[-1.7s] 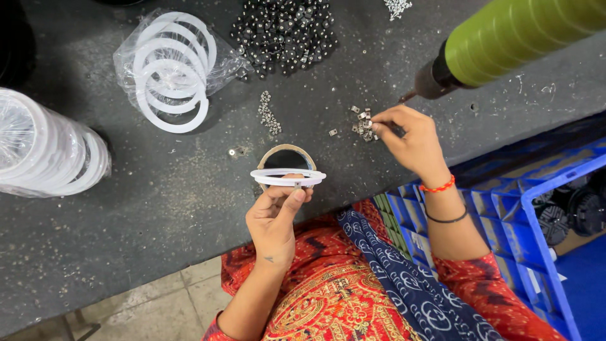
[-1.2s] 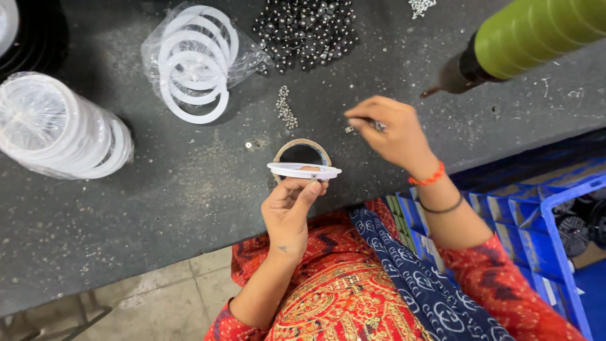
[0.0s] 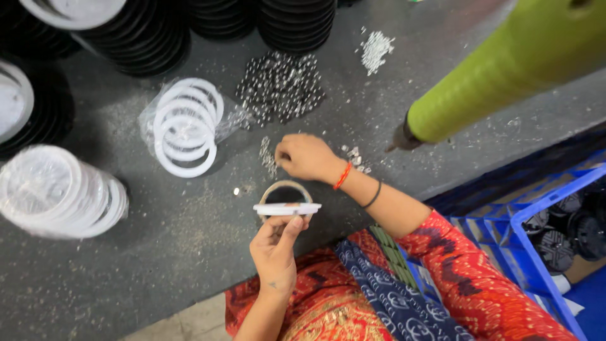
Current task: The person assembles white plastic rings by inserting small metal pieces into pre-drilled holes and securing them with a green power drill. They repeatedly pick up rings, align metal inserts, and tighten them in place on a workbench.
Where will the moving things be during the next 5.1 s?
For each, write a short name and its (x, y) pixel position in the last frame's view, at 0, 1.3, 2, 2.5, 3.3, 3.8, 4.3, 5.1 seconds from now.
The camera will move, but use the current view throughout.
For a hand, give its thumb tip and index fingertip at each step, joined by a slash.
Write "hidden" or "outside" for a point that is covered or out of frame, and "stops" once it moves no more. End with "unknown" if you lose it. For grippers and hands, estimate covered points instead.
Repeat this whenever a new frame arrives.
green power drill: (502, 71) (502, 71) (502, 71) (502, 71) (502, 71) (502, 71) (441, 110) (417, 151)
right hand: (282, 162)/(283, 161) (285, 163)/(285, 160) (300, 215)/(294, 207) (303, 216)/(292, 213) (311, 219)/(299, 213) (304, 220)/(294, 215) (412, 118)/(428, 79) (343, 182)/(362, 152)

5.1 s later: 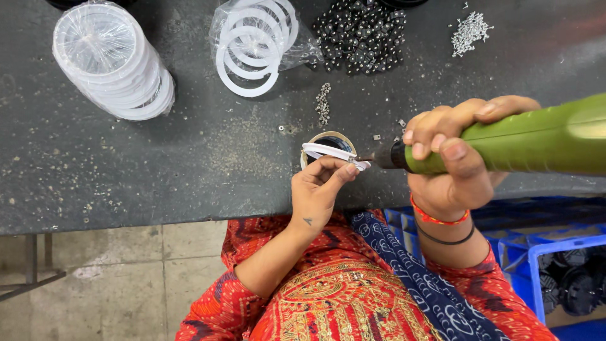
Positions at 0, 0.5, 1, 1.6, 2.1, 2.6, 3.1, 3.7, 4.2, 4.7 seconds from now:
green power drill: (507, 144) (503, 146) (496, 136) (489, 130) (509, 117) (594, 91) outside (577, 91) (532, 140) (517, 141)
right hand: (461, 138)/(491, 114) (450, 141)/(479, 118) (429, 131)/(464, 109) (425, 130)/(458, 108) (448, 139)/(477, 90) (556, 115)/outside outside (594, 48)/outside (532, 135)/(540, 103) (518, 153)/(518, 115)

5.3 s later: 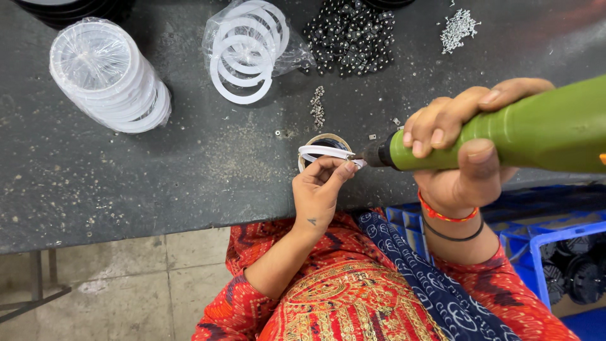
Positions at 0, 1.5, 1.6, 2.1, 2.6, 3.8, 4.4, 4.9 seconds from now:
white plastic ring: (331, 155) (332, 156) (338, 157) (344, 168) (345, 167) (343, 162) stops
green power drill: (497, 135) (524, 107) (540, 98) (592, 66) stops
left hand: (347, 166)/(350, 165) (349, 168)/(351, 166) (346, 168)/(349, 166) (329, 173)/(337, 169) (346, 183)/(336, 181) (314, 171)/(324, 158) (327, 163)/(334, 159) (332, 155)/(338, 152)
right hand: (481, 144)/(490, 107) (499, 131)/(505, 80) (522, 123)/(543, 59) (393, 197)/(422, 162) (367, 201)/(367, 186) (365, 173)/(361, 162) (374, 177)/(375, 153) (363, 179)/(368, 161)

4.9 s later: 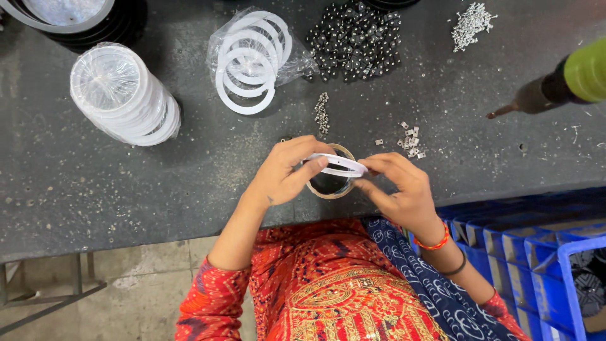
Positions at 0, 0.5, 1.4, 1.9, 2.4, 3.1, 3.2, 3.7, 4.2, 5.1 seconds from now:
small square metal clip: hidden hidden hidden hidden (365, 197) (347, 183) (345, 180) (343, 172) (345, 172) (339, 171)
roll of tape: (329, 171) (329, 171) (329, 171) (329, 171) (329, 171) (329, 171) (329, 171) (329, 171) (329, 171) (348, 167)
left hand: (323, 161)/(330, 157) (339, 188)/(301, 136) (332, 177)/(342, 171) (340, 192)/(347, 187) (359, 206)/(358, 191) (340, 193)/(347, 189) (338, 190)/(345, 186) (338, 183)/(343, 178) (338, 183)/(343, 179) (335, 181)/(338, 180)
right hand: (357, 184)/(360, 166) (361, 165)/(361, 152) (415, 133)/(415, 125) (407, 131)/(408, 129) (369, 202)/(373, 188) (381, 178)/(386, 160) (383, 169)/(389, 149) (356, 180)/(358, 170) (379, 144)/(373, 139) (363, 181)/(358, 170)

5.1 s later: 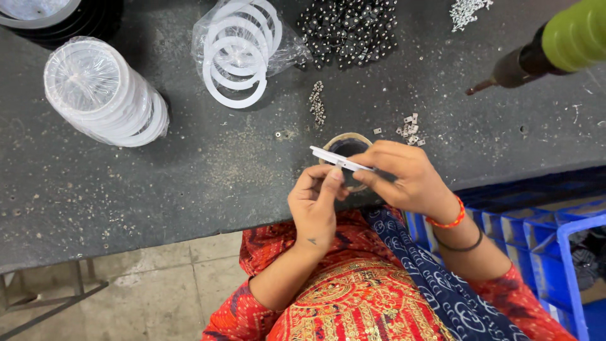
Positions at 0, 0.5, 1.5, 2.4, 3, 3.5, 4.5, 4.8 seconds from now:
white plastic ring: (343, 161) (361, 147) (345, 150) (342, 155) (340, 155) (345, 155) stops
small square metal clip: (339, 164) (325, 175) (348, 163) (344, 164) (341, 160) (347, 158) stops
left hand: (335, 175)/(338, 173) (322, 183)/(323, 180) (344, 173)/(347, 169) (338, 176)/(344, 170) (338, 170)/(340, 161) (343, 169)/(345, 163) (345, 167)/(349, 163) (346, 166)/(350, 162)
right hand: (364, 175)/(359, 164) (396, 141)/(379, 144) (408, 154)/(381, 133) (364, 163)/(360, 151) (360, 164)/(357, 152) (370, 164)/(364, 151) (374, 104)/(361, 109) (371, 104)/(362, 107)

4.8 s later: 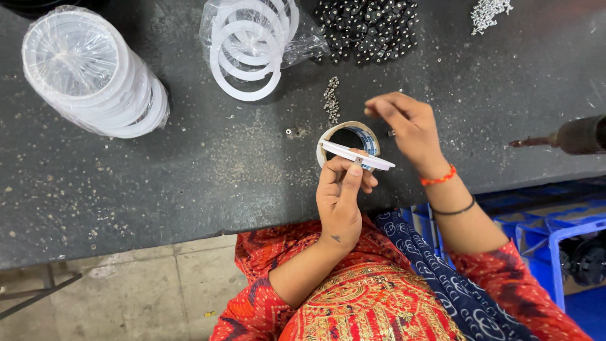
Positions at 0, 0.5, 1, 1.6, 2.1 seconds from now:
right hand: (381, 105)/(369, 107) (341, 113)/(343, 104) (341, 109)/(345, 103) (343, 108)/(343, 102) (373, 104)/(375, 99)

